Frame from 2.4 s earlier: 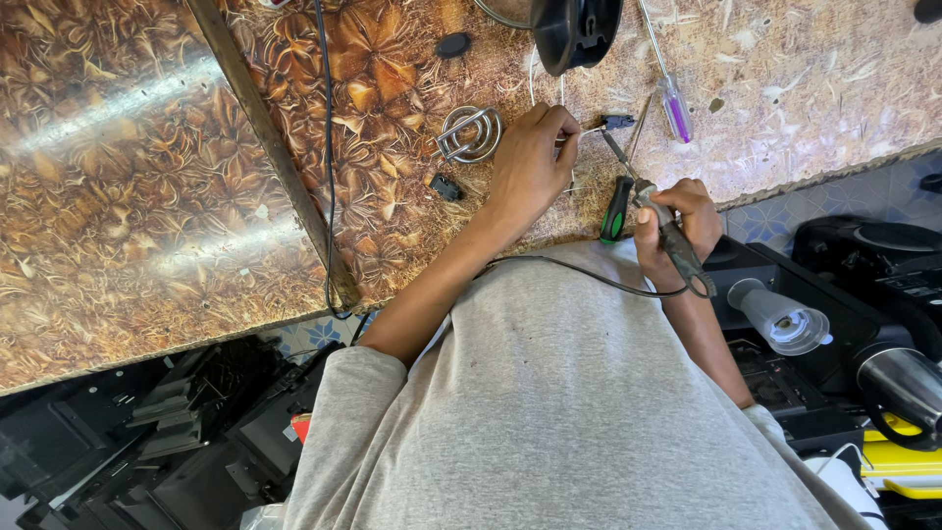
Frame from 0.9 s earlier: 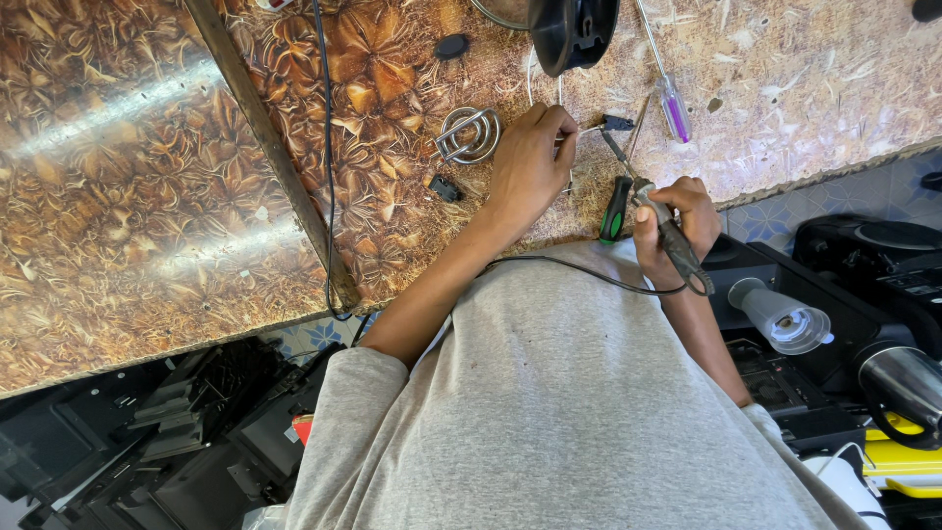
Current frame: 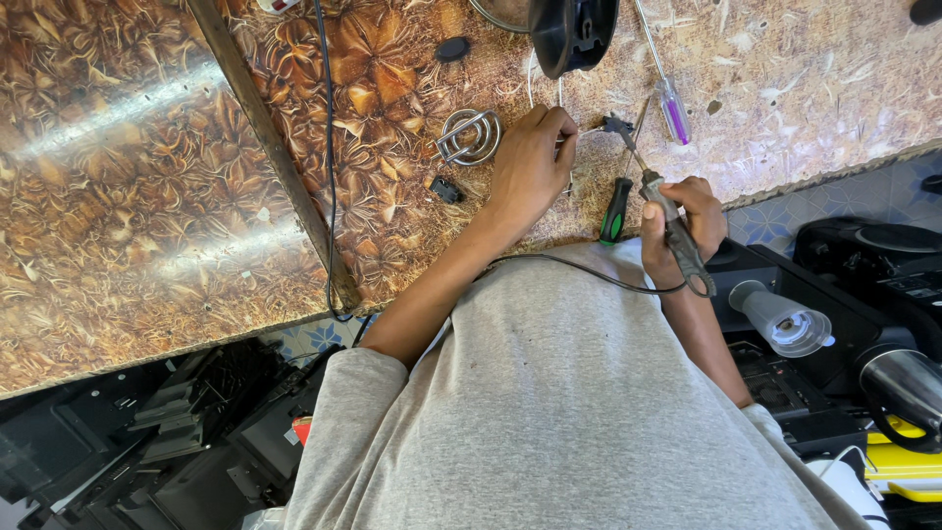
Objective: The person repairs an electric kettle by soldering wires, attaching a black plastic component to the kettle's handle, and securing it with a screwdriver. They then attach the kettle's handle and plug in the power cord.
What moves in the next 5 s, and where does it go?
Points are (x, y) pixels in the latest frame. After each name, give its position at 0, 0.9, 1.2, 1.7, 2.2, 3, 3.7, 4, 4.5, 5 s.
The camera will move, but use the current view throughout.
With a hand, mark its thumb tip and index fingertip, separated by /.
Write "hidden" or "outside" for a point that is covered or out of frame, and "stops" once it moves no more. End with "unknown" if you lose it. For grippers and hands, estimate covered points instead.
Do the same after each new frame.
soldering iron: (664, 205) (677, 182) (678, 181) (679, 181) (677, 181) (678, 180) (674, 181) (674, 178) (680, 115) (658, 104)
right hand: (654, 212)/(662, 199) (661, 200)/(669, 173) (665, 199)/(673, 172) (668, 198)/(675, 172) (667, 198)/(674, 172) (666, 196)/(669, 171) (660, 198)/(665, 172) (664, 196)/(671, 168) (628, 143)/(646, 117) (617, 140)/(629, 114)

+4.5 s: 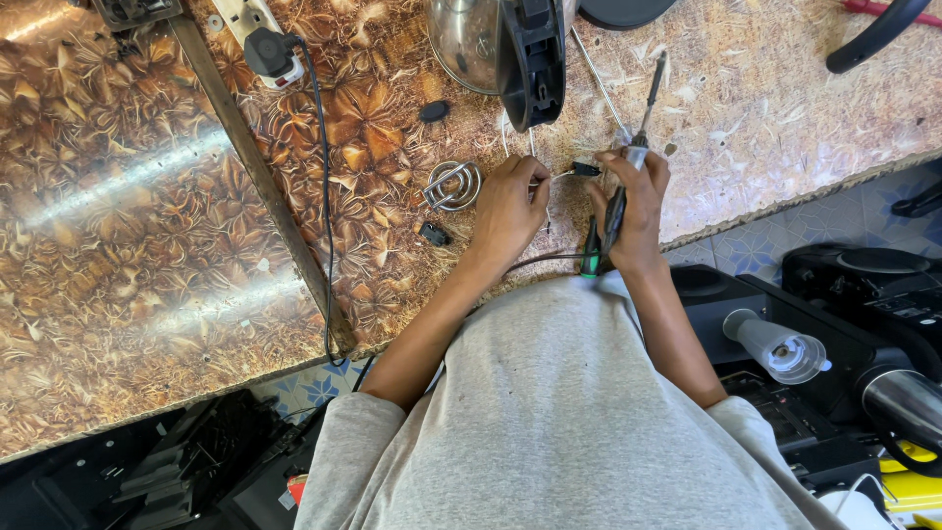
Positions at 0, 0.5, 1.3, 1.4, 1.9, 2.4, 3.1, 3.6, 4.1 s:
soldering iron: (633, 159) (615, 151) stops

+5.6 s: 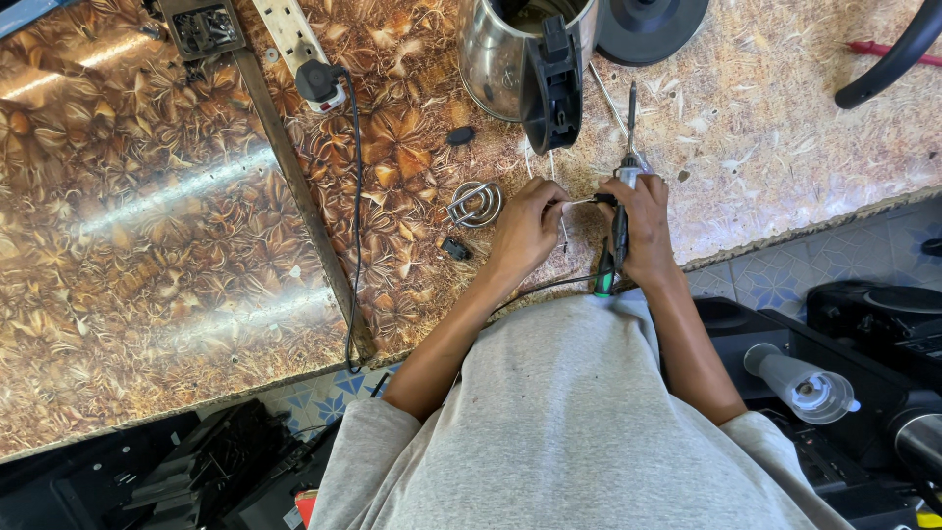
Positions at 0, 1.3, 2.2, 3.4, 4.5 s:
soldering iron: (626, 180) (607, 210) (152, 98) (180, 52) (179, 51)
black plastic kettle switch: (606, 199) hidden hidden (613, 200) (615, 224)
thin white wire: (568, 203) (545, 200) (545, 200) (545, 200) hidden
left hand: (566, 216)/(567, 217) (605, 289)/(585, 283) (159, 129)/(189, 135) (182, 96)/(205, 100) (500, 221)/(505, 203)
right hand: (602, 211)/(601, 189) (582, 239)/(581, 211) (587, 248)/(588, 222) (662, 219)/(655, 195) (619, 231)/(622, 227)

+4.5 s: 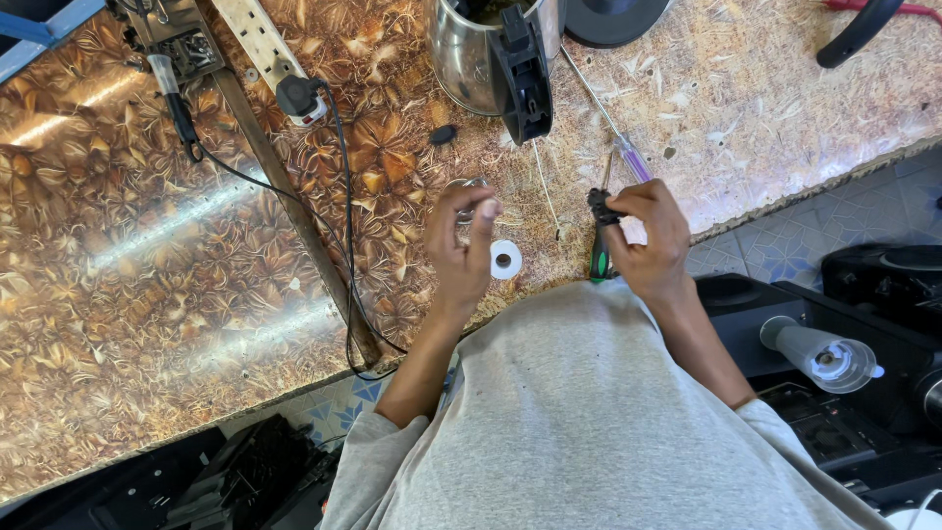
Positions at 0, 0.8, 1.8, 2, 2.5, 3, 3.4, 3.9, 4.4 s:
black plastic kettle switch: (602, 208) (490, 183) (494, 173) (492, 171) (480, 164) (507, 174) (509, 175) (513, 179) (517, 180)
left hand: (486, 216)/(490, 198) (479, 208)/(471, 170) (475, 181)/(485, 155) (472, 181)/(481, 152) (460, 179)/(463, 150) (489, 186)/(493, 159) (492, 187)/(498, 159) (495, 190)/(502, 161) (517, 194)/(504, 163)
right hand: (608, 215)/(610, 210) (558, 215)/(546, 203) (550, 201)/(533, 198) (548, 201)/(531, 198) (537, 213)/(528, 208) (540, 204)/(533, 200) stops

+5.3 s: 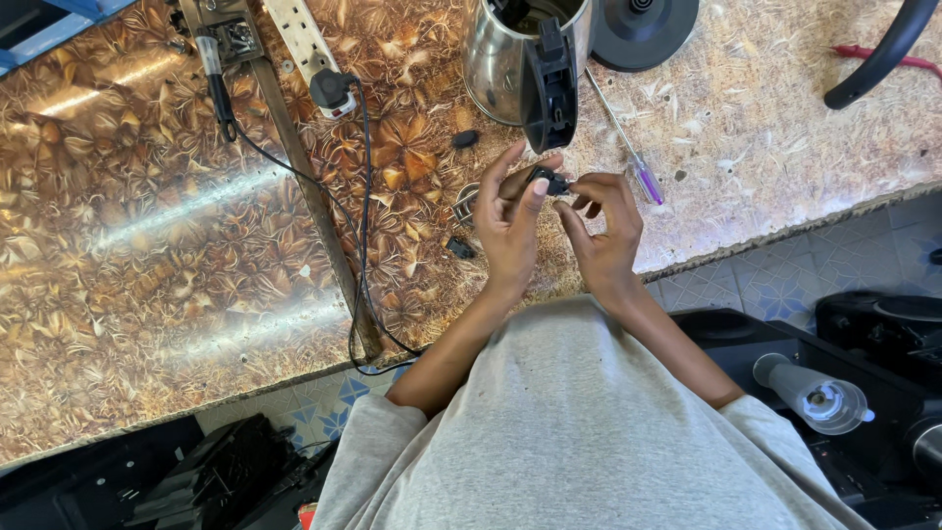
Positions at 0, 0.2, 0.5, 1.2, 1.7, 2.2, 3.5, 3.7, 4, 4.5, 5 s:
black plastic kettle switch: (551, 183) (551, 167) (562, 139) (560, 115) (561, 111) (562, 99) (572, 88) (571, 84) stops
left hand: (540, 194)/(521, 151) (555, 179)/(539, 131) (585, 163)/(588, 128) (546, 124)/(544, 101) (557, 125)/(557, 100) (562, 122)/(537, 82) (574, 116)/(552, 84) (578, 113)/(540, 85) (576, 110)/(542, 89) (575, 108)/(544, 91) (571, 100)/(546, 95)
right hand: (563, 206)/(569, 191) (559, 197)/(572, 168) (569, 172)/(563, 170) (566, 139)/(569, 142) (574, 132)/(576, 134) (575, 129)/(577, 134) (586, 120)/(589, 126) (586, 118)/(588, 122) (584, 117)/(588, 120) (587, 116)/(585, 114) (585, 127)/(592, 122)

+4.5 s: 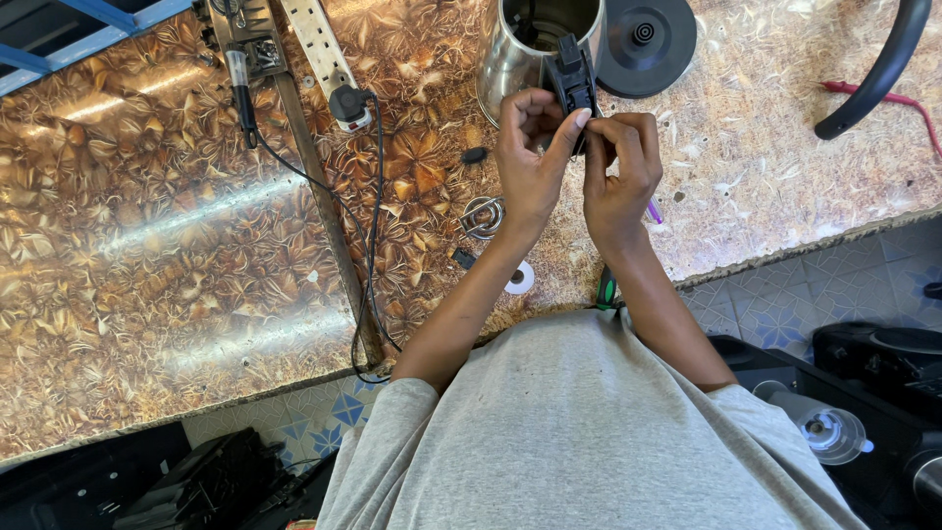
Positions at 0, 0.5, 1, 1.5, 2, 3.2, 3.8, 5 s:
purple-handled screwdriver: (653, 213) (653, 213) (653, 213) (653, 213) (610, 150) (706, 153) (701, 206) (671, 213)
left hand: (582, 124)/(553, 108) (579, 116)/(555, 113) (577, 120)/(556, 117) (579, 138)/(568, 127) (559, 153)/(543, 122) (444, 182)/(444, 173) (480, 186)/(477, 179) (528, 195)/(528, 185)
right hand: (593, 132)/(591, 130) (591, 142)/(598, 138) (584, 131)/(588, 131) (586, 135)/(587, 135) (617, 179)/(611, 171) (748, 179)/(756, 175) (789, 216)/(787, 216) (736, 225)/(754, 217)

